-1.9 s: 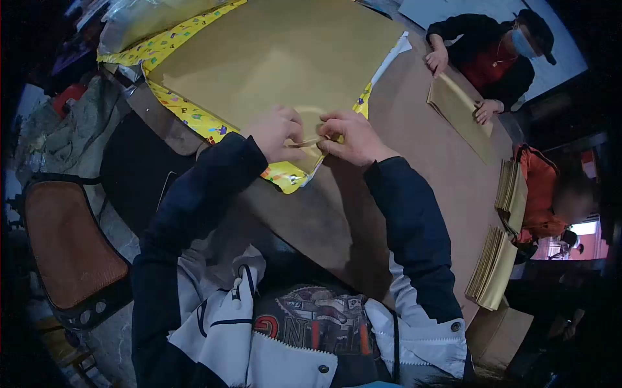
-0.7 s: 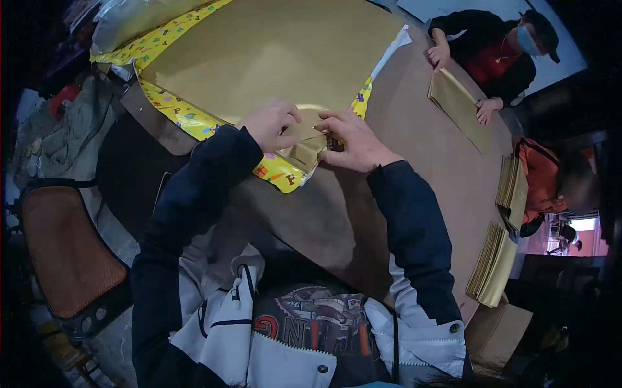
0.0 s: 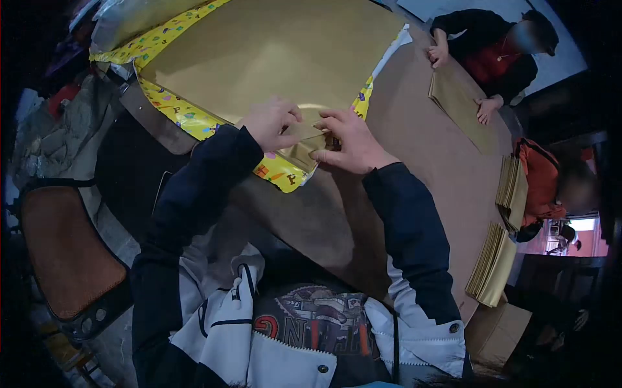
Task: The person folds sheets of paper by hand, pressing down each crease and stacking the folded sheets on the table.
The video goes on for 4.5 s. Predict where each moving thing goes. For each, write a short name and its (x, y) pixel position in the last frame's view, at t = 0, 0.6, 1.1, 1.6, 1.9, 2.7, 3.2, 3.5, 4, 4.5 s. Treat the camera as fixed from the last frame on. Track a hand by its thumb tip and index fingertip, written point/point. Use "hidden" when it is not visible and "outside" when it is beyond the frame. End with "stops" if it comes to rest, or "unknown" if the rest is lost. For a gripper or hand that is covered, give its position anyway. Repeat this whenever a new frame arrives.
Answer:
large gold paper sheet: (274, 58) (274, 59) (274, 59) (275, 56) (279, 56) (300, 31) (297, 75) (307, 108) (324, 102) (331, 113)
right hand: (318, 160)/(321, 127) (325, 147)/(323, 127) (321, 141)/(322, 127) (317, 137)/(323, 127) (316, 135)/(325, 128) (364, 108)/(370, 101) (395, 119)/(393, 133) (402, 137)/(397, 143) (403, 140)/(401, 155) (416, 147)/(412, 159)

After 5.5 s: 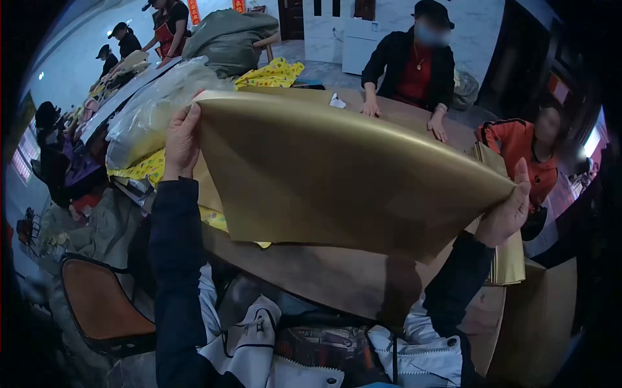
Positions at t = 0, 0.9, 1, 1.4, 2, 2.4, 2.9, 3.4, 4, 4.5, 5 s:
large gold paper sheet: (345, 155) (394, 231) (397, 225) (387, 213) (390, 221) (385, 224) (383, 225) (396, 232) (397, 231) (388, 229) (385, 225)
left hand: (195, 105)/(205, 99) (342, 164)/(345, 170) (341, 161)/(343, 166) (336, 145)/(340, 151) (331, 181)/(330, 181) (323, 201)/(313, 205) (316, 220)/(309, 212) (315, 219)/(309, 213) (311, 218)/(308, 211) (316, 222)/(309, 211) (315, 222)/(309, 212)
right hand: (527, 184)/(516, 165) (498, 197)/(494, 206) (492, 187)/(488, 198) (463, 192)/(463, 203) (459, 237)/(461, 238) (459, 240)/(460, 243) (461, 240)/(460, 243) (461, 248)/(461, 253) (461, 254)/(466, 255) stops

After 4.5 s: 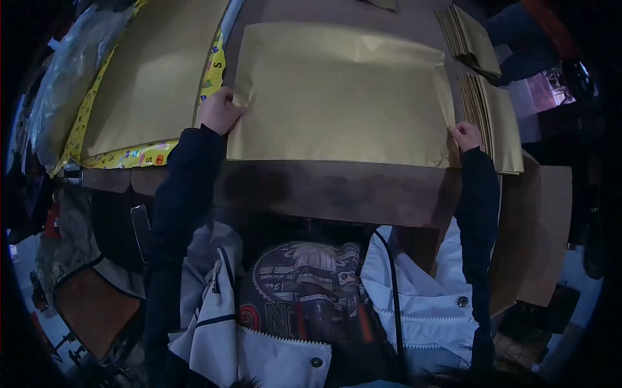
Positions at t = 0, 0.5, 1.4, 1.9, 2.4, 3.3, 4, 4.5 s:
large gold paper sheet: (345, 97) (339, 93) (347, 96) (368, 98) (374, 92) (356, 89) (318, 86) (312, 86)
left hand: (243, 109)/(231, 99) (242, 110)/(231, 100) (258, 127)/(256, 114) (262, 131)/(260, 112) (266, 130)/(266, 112) (328, 63)/(322, 42) (339, 155)/(343, 130) (339, 173)/(342, 156)
right hand: (450, 128)/(455, 131) (450, 129)/(455, 133) (448, 127)/(455, 124) (370, 141)/(384, 119) (416, 147)/(437, 136) (369, 114)/(383, 92) (363, 75)/(369, 58) (353, 82)/(359, 64)

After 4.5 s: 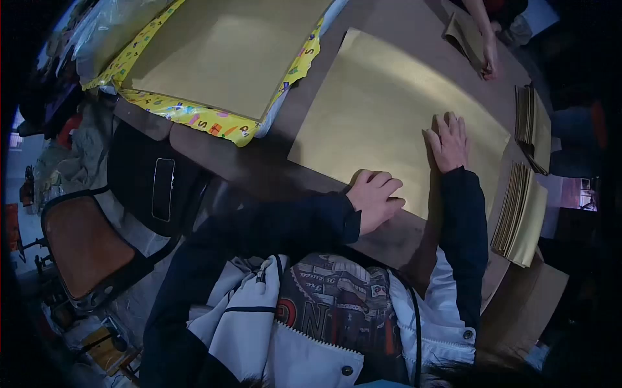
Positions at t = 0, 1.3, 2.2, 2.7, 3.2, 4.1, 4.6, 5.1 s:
large gold paper sheet: (394, 121) (419, 132) (413, 132) (414, 135) (409, 135) (423, 134) (424, 145) (424, 149)
left hand: (388, 216)/(398, 203) (337, 169)/(348, 153) (371, 57)/(366, 35) (362, 51)/(363, 36) (358, 52)/(360, 35) (352, 55)/(348, 58) (327, 90)/(327, 88) (318, 135)/(318, 128)
right hand: (429, 133)/(440, 117) (474, 112)/(486, 109) (458, 99)/(471, 93) (393, 64)/(403, 50) (467, 106)/(482, 102) (408, 67)/(426, 59) (435, 129)/(451, 118) (423, 176)/(444, 161)

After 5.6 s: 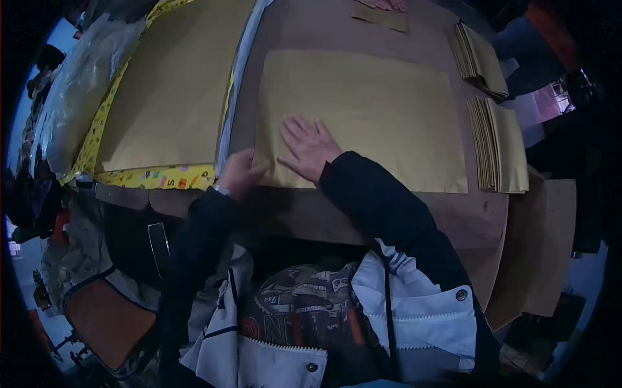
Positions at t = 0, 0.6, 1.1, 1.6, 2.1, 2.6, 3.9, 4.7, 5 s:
large gold paper sheet: (362, 121) (353, 109) (328, 39) (401, 147) (372, 191) (359, 191) (354, 140) stops
left hand: (266, 160)/(264, 164) (261, 172)/(262, 167) (194, 67)/(192, 58) (284, 295)/(285, 294) (286, 307)/(296, 300) (284, 231)/(296, 222) (284, 120)/(275, 94) (285, 93)/(282, 85) (282, 96)/(273, 87)
right hand: (287, 158)/(289, 127) (354, 57)/(359, 49) outside (492, 139)/(494, 134) (464, 182)/(458, 175) (439, 207)/(433, 197) (434, 168)/(435, 177) stops

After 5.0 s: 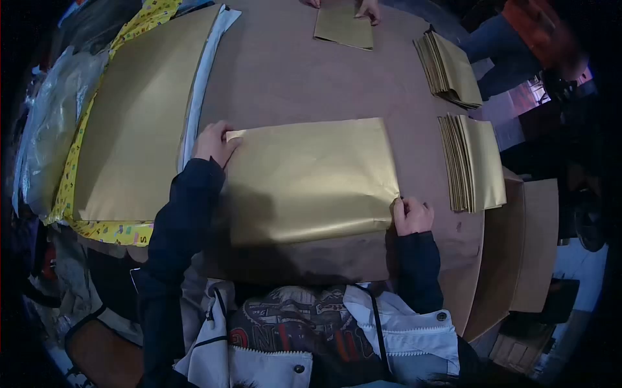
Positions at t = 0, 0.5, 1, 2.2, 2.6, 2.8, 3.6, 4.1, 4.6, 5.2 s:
large gold paper sheet: (311, 179) (321, 180) (306, 179) (321, 175) (324, 174) (325, 174) (322, 175) (321, 178) (316, 183) (310, 189)
left hand: (237, 140)/(228, 130) (263, 162)/(256, 137) (262, 176)/(264, 151) (368, 228)/(376, 200) (379, 240)/(390, 201) (382, 256)/(397, 220) (355, 226)/(357, 193) (357, 230)/(357, 192) (306, 246)/(314, 214) (252, 269)/(256, 241)
right hand: (399, 201)/(402, 205) (392, 190)/(398, 165) (329, 148)/(334, 122) (377, 164)/(377, 140) (375, 165)/(376, 140) (375, 164)/(376, 139) (405, 208)/(408, 194) (412, 209)/(419, 201) (366, 217)/(382, 189) (289, 255)/(291, 221)

